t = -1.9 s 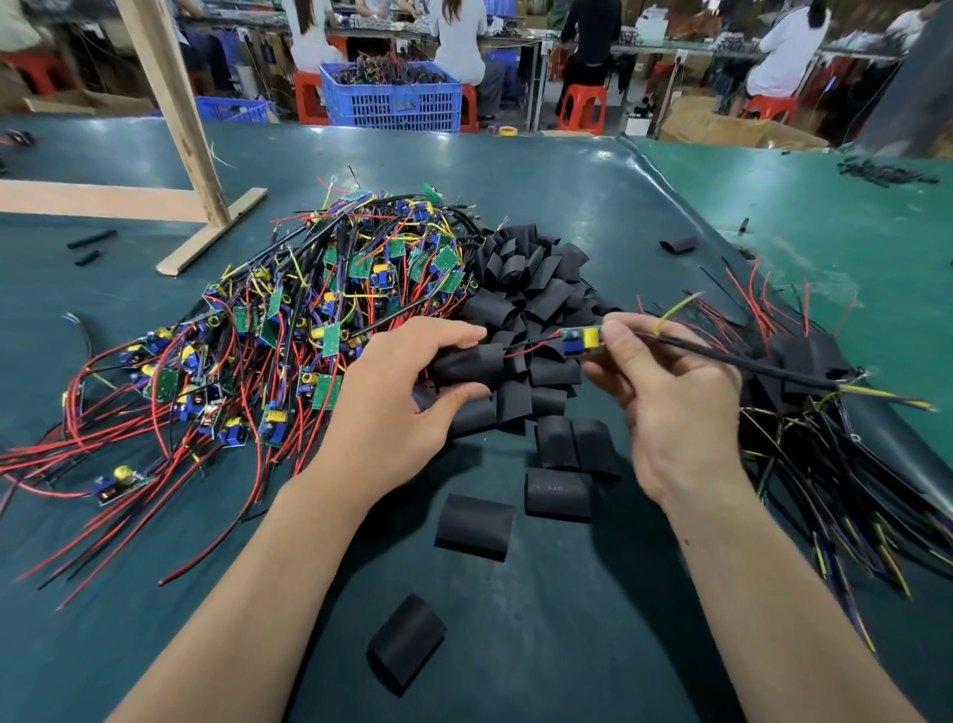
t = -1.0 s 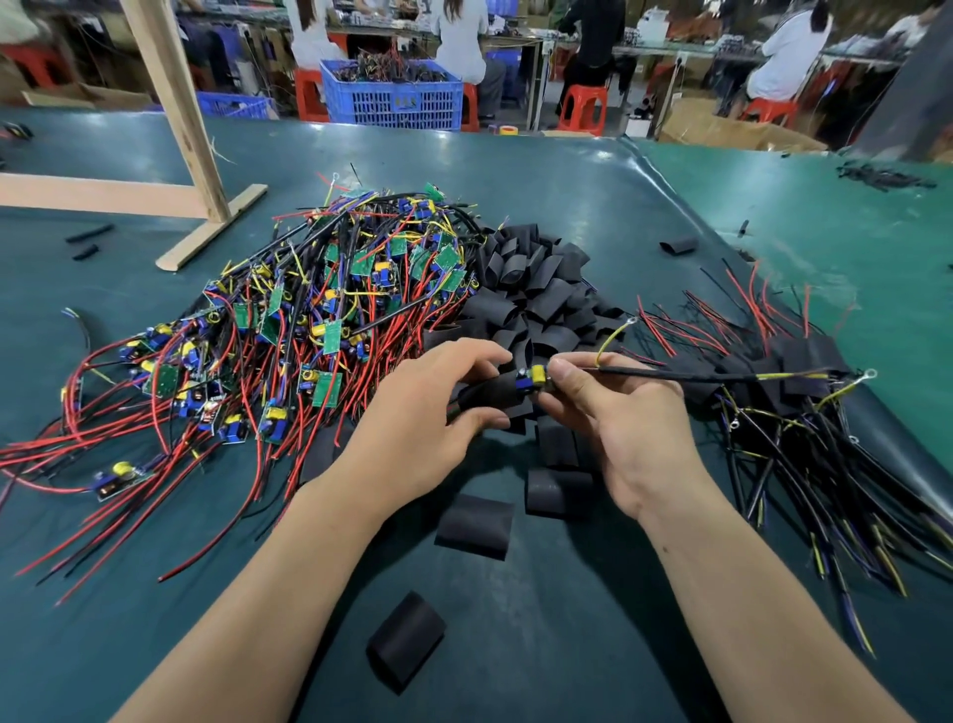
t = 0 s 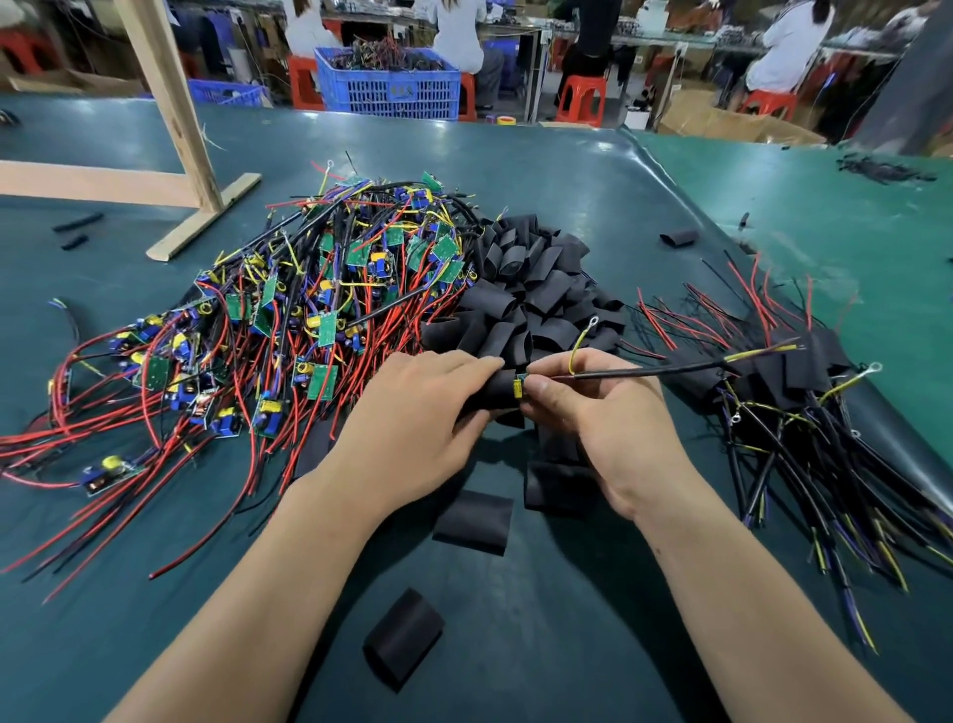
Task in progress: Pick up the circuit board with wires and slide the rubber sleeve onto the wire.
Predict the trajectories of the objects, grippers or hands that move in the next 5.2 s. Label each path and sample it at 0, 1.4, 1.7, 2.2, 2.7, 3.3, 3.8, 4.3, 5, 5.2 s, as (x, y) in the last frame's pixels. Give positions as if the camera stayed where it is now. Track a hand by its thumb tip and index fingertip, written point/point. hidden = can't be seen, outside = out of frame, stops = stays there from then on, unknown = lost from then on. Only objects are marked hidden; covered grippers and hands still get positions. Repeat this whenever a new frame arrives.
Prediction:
circuit board with wires: (517, 388) (525, 368) (528, 370) (525, 365) (524, 360) (746, 311) hidden hidden hidden hidden
black rubber sleeve: (493, 389) (504, 368) (507, 372) (504, 366) (503, 363) (737, 300) hidden hidden hidden hidden
circuit board with wires: (328, 329) (328, 329) (328, 329) (328, 329) (328, 329) (328, 329) (328, 329) (328, 329) (321, 285) (398, 269)
left hand: (488, 415)/(499, 365) (508, 395)/(485, 341) (513, 399)/(492, 346) (503, 392)/(492, 334) (504, 386)/(489, 330) (462, 333)/(453, 298) (456, 384)/(438, 362) (450, 434)/(462, 377) (319, 295)/(315, 299) (403, 287)/(395, 277)
right hand: (526, 386)/(531, 378) (539, 367)/(543, 355) (551, 368)/(541, 354) (561, 338)/(524, 350) (550, 342)/(537, 348) (748, 302)/(747, 321) (700, 331)/(697, 331) (624, 324)/(613, 337) (570, 347)/(560, 362) (543, 352)/(531, 369)

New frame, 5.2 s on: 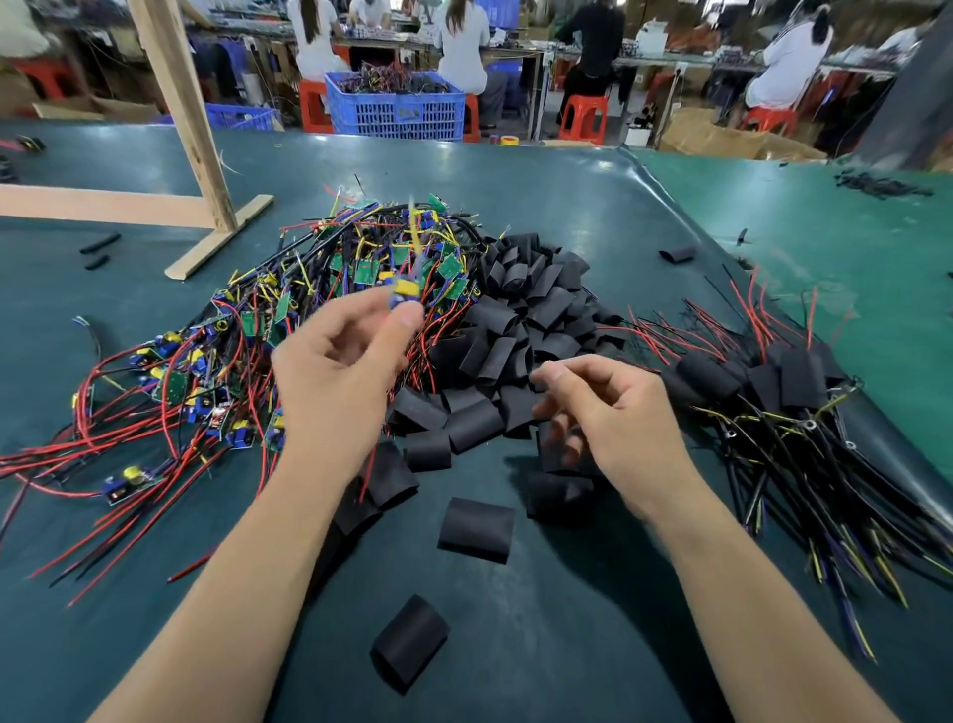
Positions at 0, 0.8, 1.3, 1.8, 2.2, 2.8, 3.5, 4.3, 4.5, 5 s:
circuit board with wires: (405, 291) (665, 325) (647, 328) (659, 324) (665, 324) (541, 378) (536, 371) (520, 379) (518, 381) (520, 374)
black rubber sleeve: (475, 425) (475, 425) (470, 424) (453, 361) (450, 359) (485, 390) (495, 385) (498, 385) (498, 385) (502, 378)
left hand: (410, 306)/(402, 297) (454, 417)/(454, 385) (489, 432)/(485, 394) (468, 381)/(461, 329) (466, 375)/(461, 325) (496, 412)/(497, 359) (507, 403)/(506, 354) (507, 405)/(507, 356) (510, 404)/(505, 346) (503, 405)/(490, 353)
right hand: (543, 367)/(532, 384) (684, 300)/(651, 319) (664, 306)/(634, 327) (670, 305)/(646, 303) (675, 305)/(652, 303) (546, 363)/(536, 358) (541, 381)/(535, 347) (537, 376)/(529, 367) (537, 375)/(523, 374) (540, 375)/(542, 371)

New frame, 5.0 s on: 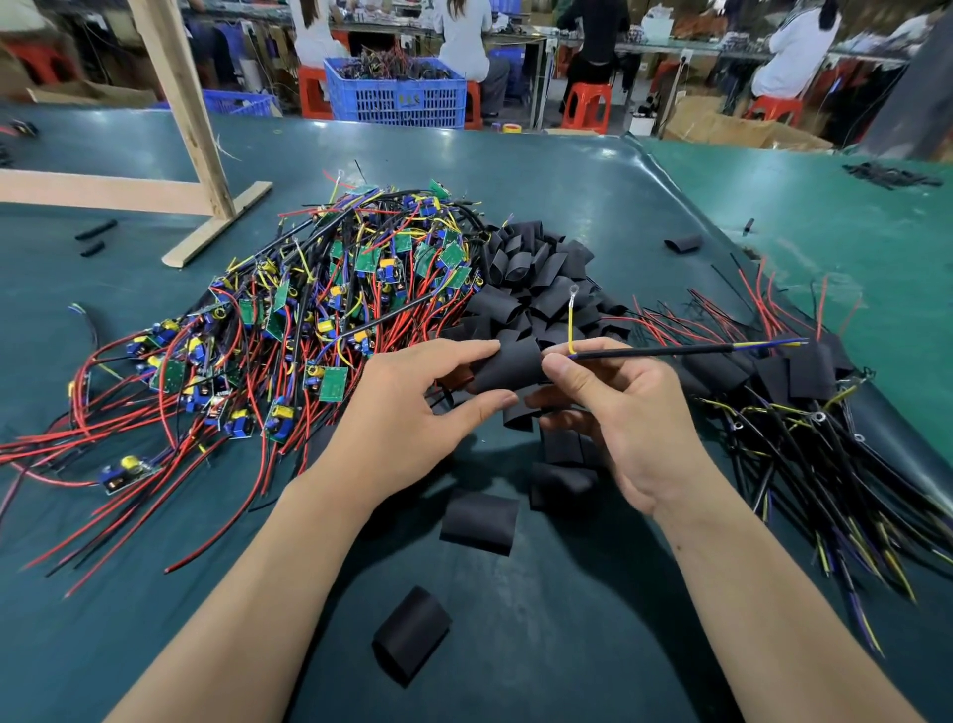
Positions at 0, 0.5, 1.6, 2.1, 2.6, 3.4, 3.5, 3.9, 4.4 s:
circuit board with wires: (314, 376) (314, 376) (314, 376) (314, 376) (314, 376) (336, 356) (339, 353) (371, 279) (541, 343)
left hand: (507, 395)/(493, 341) (510, 400)/(505, 343) (469, 366)/(469, 336) (469, 384)/(464, 360) (444, 384)/(443, 359) (328, 354)/(329, 347) (333, 350)/(336, 343) (367, 282)/(371, 271) (524, 376)/(511, 325)
right hand: (545, 364)/(547, 360) (538, 371)/(535, 383) (678, 343)/(674, 340) (645, 386)/(635, 362) (662, 385)/(648, 361) (586, 373)/(571, 377) (584, 372)/(570, 378) (534, 380)/(532, 358) (541, 354)/(523, 345)

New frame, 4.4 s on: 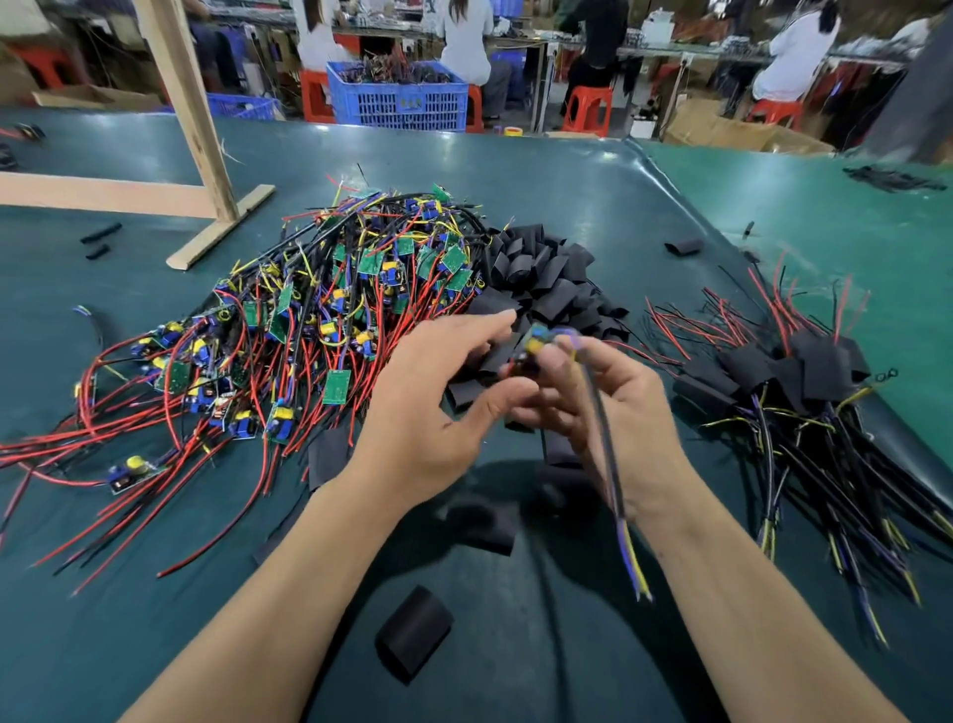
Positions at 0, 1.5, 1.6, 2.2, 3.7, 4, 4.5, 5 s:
circuit board with wires: (542, 344) (674, 327) (668, 329) (653, 333) (658, 336) (655, 338) (667, 336) (655, 346)
black rubber sleeve: hidden (413, 397) (415, 396) (428, 404) (438, 339) (445, 343) (469, 358) (459, 351)
left hand: (525, 377)/(513, 327) (448, 399)/(445, 388) (444, 386)/(422, 378) (457, 399)/(420, 388) (443, 353)/(437, 316) (455, 357)/(446, 320) (476, 375)/(461, 323) (465, 374)/(452, 317)
right hand: (541, 355)/(524, 347) (672, 312)/(655, 309) (666, 314)/(651, 311) (653, 318)/(636, 312) (635, 333)/(653, 312) (633, 332)/(650, 316) (660, 328)/(657, 316) (637, 336)/(652, 324)

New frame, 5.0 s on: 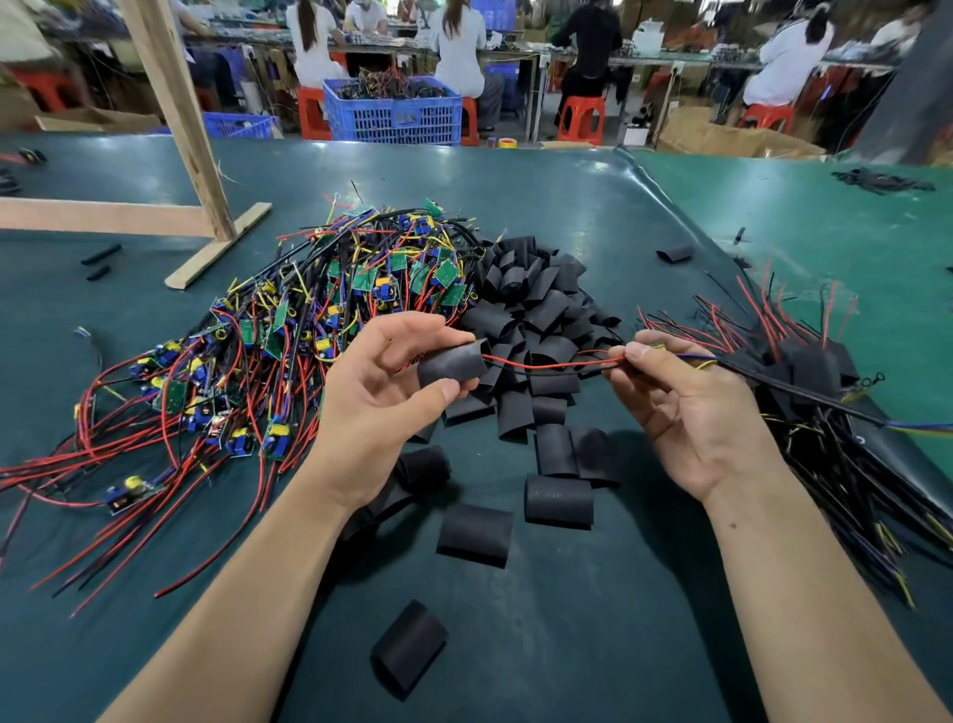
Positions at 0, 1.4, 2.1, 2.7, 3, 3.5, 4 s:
circuit board with wires: (640, 358) (539, 384) (542, 385) (528, 384) (512, 384) (516, 391) (518, 389)
black rubber sleeve: (451, 365) (499, 401) (501, 402) (497, 395) (490, 388) (497, 392) (498, 393)
left hand: (455, 389)/(441, 333) (495, 426)/(503, 383) (498, 425)/(498, 395) (499, 416)/(498, 390) (492, 410)/(488, 382) (498, 417)/(497, 383) (498, 416)/(496, 362)
right hand: (626, 347)/(640, 335) (553, 365)/(557, 370) (548, 367)/(554, 381) (536, 370)/(540, 387) (525, 389)/(514, 378) (534, 393)/(526, 386) (545, 364)/(519, 390)

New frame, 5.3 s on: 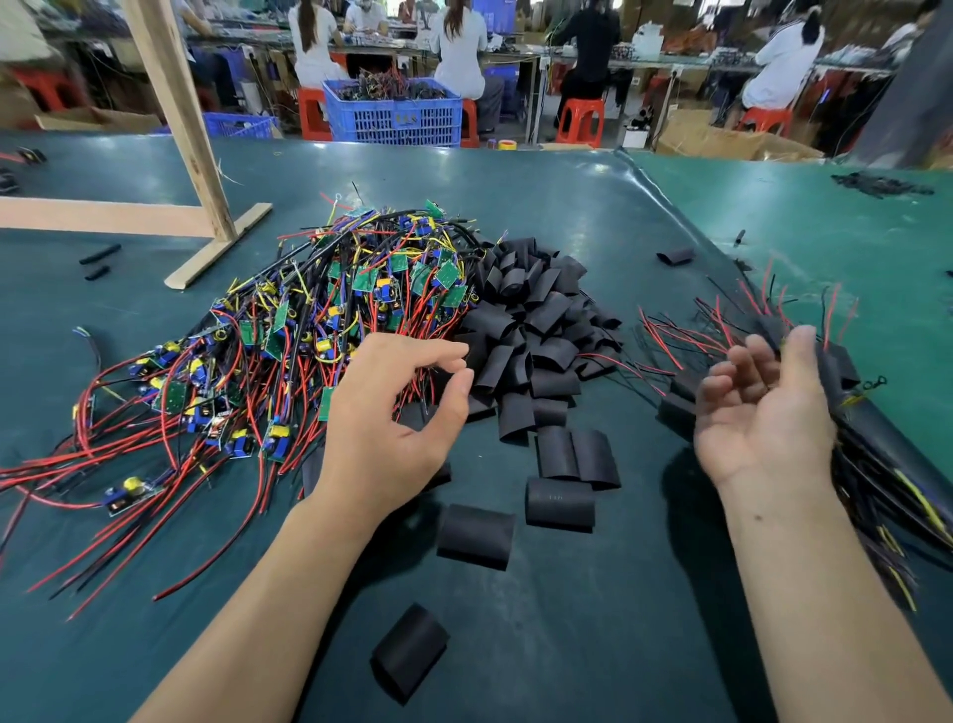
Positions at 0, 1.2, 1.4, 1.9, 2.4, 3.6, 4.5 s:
circuit board with wires: hidden (362, 363) (369, 358) (358, 355) (415, 324) (644, 337) (679, 335)
black rubber sleeve: hidden (418, 423) (418, 423) (418, 423) hidden (462, 418) (455, 382)
left hand: (458, 370)/(459, 352) (376, 359)/(358, 353) (380, 354)/(366, 347) (375, 353)/(368, 336) (427, 331)/(447, 302) (485, 417)/(476, 399) (462, 394)/(459, 349)
right hand: (789, 324)/(750, 340) (558, 378)/(543, 385) (554, 384)/(539, 386) (554, 384)/(539, 386) (517, 388)/(501, 387) (646, 320)/(641, 326) (672, 312)/(667, 313)

